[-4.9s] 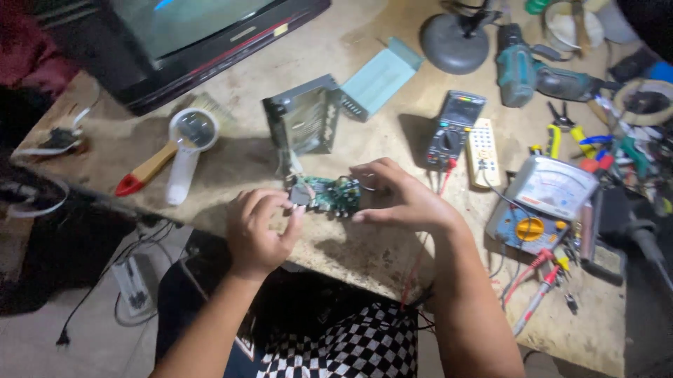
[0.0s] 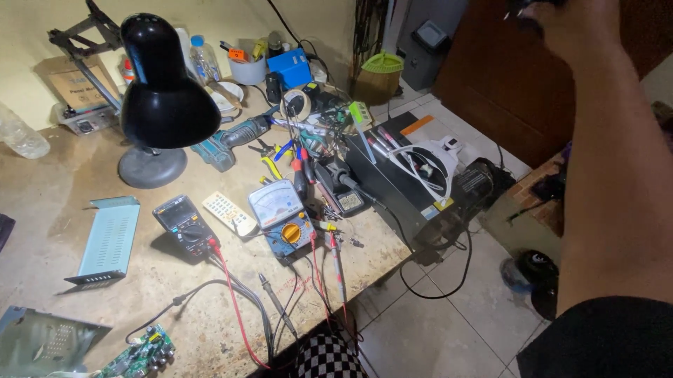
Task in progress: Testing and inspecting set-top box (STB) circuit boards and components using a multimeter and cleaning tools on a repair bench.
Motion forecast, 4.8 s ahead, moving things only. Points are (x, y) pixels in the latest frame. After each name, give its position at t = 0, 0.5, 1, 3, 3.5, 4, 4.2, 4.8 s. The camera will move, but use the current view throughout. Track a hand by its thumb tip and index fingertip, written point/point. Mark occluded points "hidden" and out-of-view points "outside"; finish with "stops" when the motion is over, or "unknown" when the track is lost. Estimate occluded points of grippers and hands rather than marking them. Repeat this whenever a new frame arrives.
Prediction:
black power adapter with cord: hidden hidden (568, 34) outside outside outside outside outside

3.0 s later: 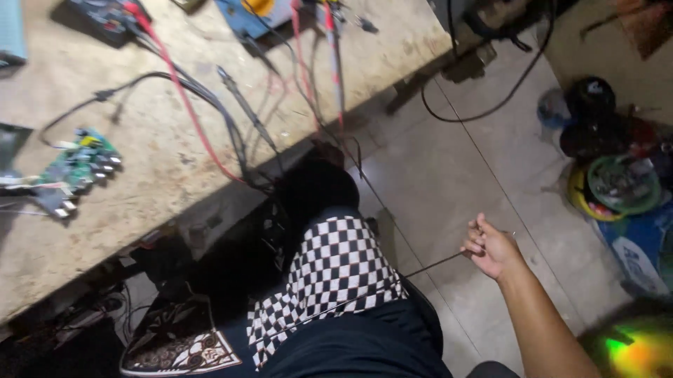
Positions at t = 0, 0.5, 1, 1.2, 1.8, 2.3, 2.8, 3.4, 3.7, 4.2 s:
black power adapter with cord: (436, 264) (445, 317) (273, 349) (339, 352) (307, 374) (333, 372) (340, 330) (318, 338) (343, 352) (341, 358)
right hand: (483, 214)/(474, 224) (491, 277)/(485, 286) (472, 274)/(507, 251) (377, 344)/(365, 306) (345, 370)/(339, 364) (371, 326)/(367, 320) (348, 339)/(338, 339) (379, 294)/(378, 292) (351, 350)/(339, 348) (356, 328)/(346, 319)

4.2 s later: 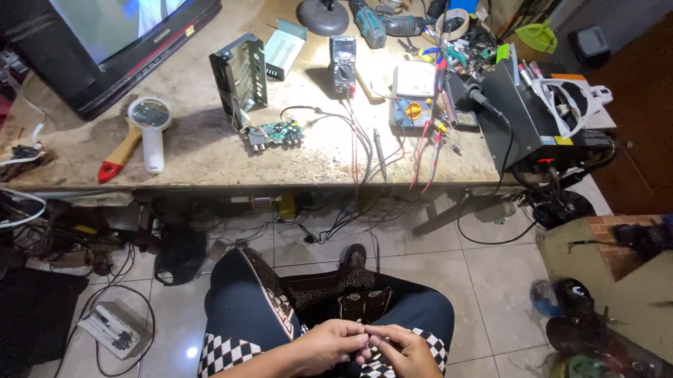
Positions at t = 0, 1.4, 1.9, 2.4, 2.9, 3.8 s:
black power adapter with cord: (352, 359) (366, 345) (376, 363) (386, 367) (371, 359) (353, 356)
left hand: (369, 339)/(372, 347) (377, 329)/(378, 324) (387, 355)/(400, 349) (382, 374)/(390, 362) (370, 350)/(368, 341) (362, 338)/(368, 329)

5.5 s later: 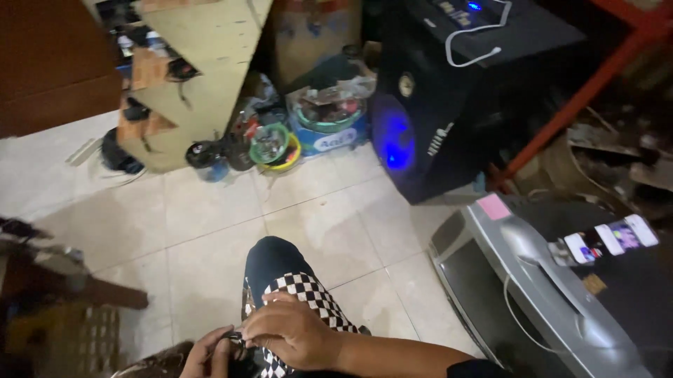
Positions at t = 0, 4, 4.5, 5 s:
black power adapter with cord: (238, 349) hidden hidden (211, 56)

